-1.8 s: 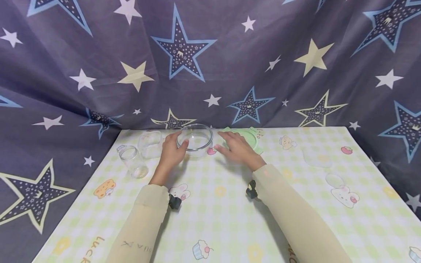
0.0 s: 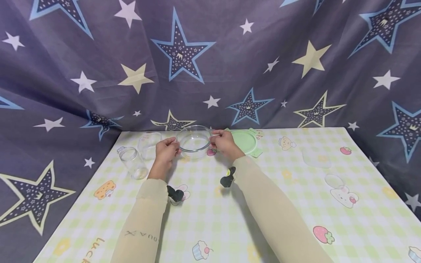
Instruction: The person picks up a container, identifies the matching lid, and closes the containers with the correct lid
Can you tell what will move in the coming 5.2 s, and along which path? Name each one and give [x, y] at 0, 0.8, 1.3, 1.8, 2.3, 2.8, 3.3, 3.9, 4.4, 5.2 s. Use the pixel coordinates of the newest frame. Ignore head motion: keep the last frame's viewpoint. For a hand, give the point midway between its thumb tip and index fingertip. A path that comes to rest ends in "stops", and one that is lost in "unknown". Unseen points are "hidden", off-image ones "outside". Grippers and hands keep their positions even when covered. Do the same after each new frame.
round clear glass container: [194, 141] [195, 141] [195, 143] [197, 146] [197, 148] [199, 151] [203, 155] [206, 157] [210, 159] [217, 164]
left hand: [173, 140] [173, 141] [174, 143] [175, 145] [176, 149] [178, 151] [181, 154] [184, 156] [189, 158] [196, 162]
right hand: [206, 136] [206, 136] [207, 138] [208, 141] [209, 142] [211, 145] [214, 148] [218, 151] [223, 153] [231, 157]

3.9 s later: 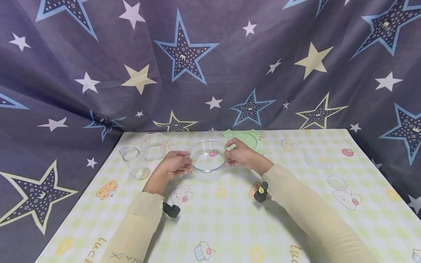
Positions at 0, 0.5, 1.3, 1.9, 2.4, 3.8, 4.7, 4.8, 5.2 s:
round clear glass container: [208, 158] [212, 160] [219, 165] [227, 168] [234, 169] [248, 168] stops
left hand: [186, 157] [191, 158] [198, 162] [204, 165] [211, 165] [225, 161] [224, 161] [223, 159] [219, 150]
right hand: [220, 151] [225, 154] [233, 158] [241, 162] [248, 163] [262, 162] [260, 157] [260, 156] [259, 144]

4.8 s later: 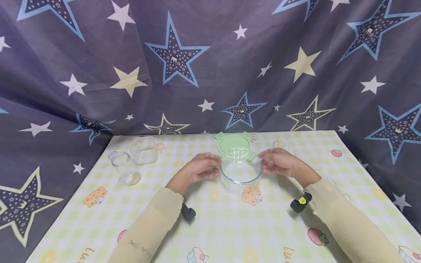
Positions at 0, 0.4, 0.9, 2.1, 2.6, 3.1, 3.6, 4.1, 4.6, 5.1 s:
light green lid with locking tabs: [234, 145] [234, 145] [234, 145] [235, 145] [234, 143] [235, 143] [234, 142] [231, 136] [234, 127] [237, 123]
left hand: [216, 162] [212, 153] [211, 144] [212, 141] [213, 138] [216, 138] [217, 140] [213, 133] [215, 124] [217, 121]
right hand: [253, 158] [251, 146] [248, 141] [247, 142] [247, 142] [247, 142] [246, 141] [245, 140] [247, 129] [248, 125]

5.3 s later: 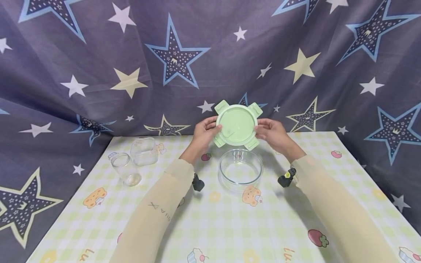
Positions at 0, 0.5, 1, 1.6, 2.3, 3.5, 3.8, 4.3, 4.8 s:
light green lid with locking tabs: [236, 125] [238, 128] [239, 134] [242, 145] [242, 154] [241, 164] stops
left hand: [216, 121] [215, 125] [215, 134] [215, 143] [217, 155] [215, 166] stops
right hand: [249, 126] [251, 129] [253, 136] [256, 149] [257, 156] [258, 168] stops

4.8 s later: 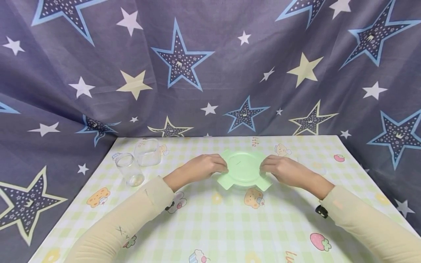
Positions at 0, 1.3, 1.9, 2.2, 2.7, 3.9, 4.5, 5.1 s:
left hand: [218, 170] [219, 162] [219, 162] stops
right hand: [261, 170] [257, 164] [257, 164] [256, 166] [259, 161] [247, 155] stops

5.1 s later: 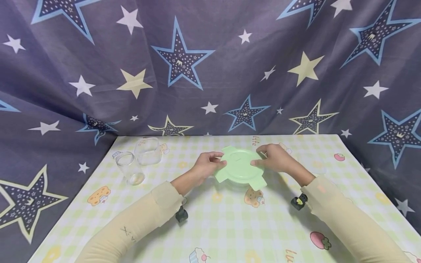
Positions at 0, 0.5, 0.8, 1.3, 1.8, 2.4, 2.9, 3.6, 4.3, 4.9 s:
left hand: [220, 158] [221, 157] [220, 158] [220, 157] [220, 158] [220, 158] [220, 158] [225, 147] [229, 152] [229, 152]

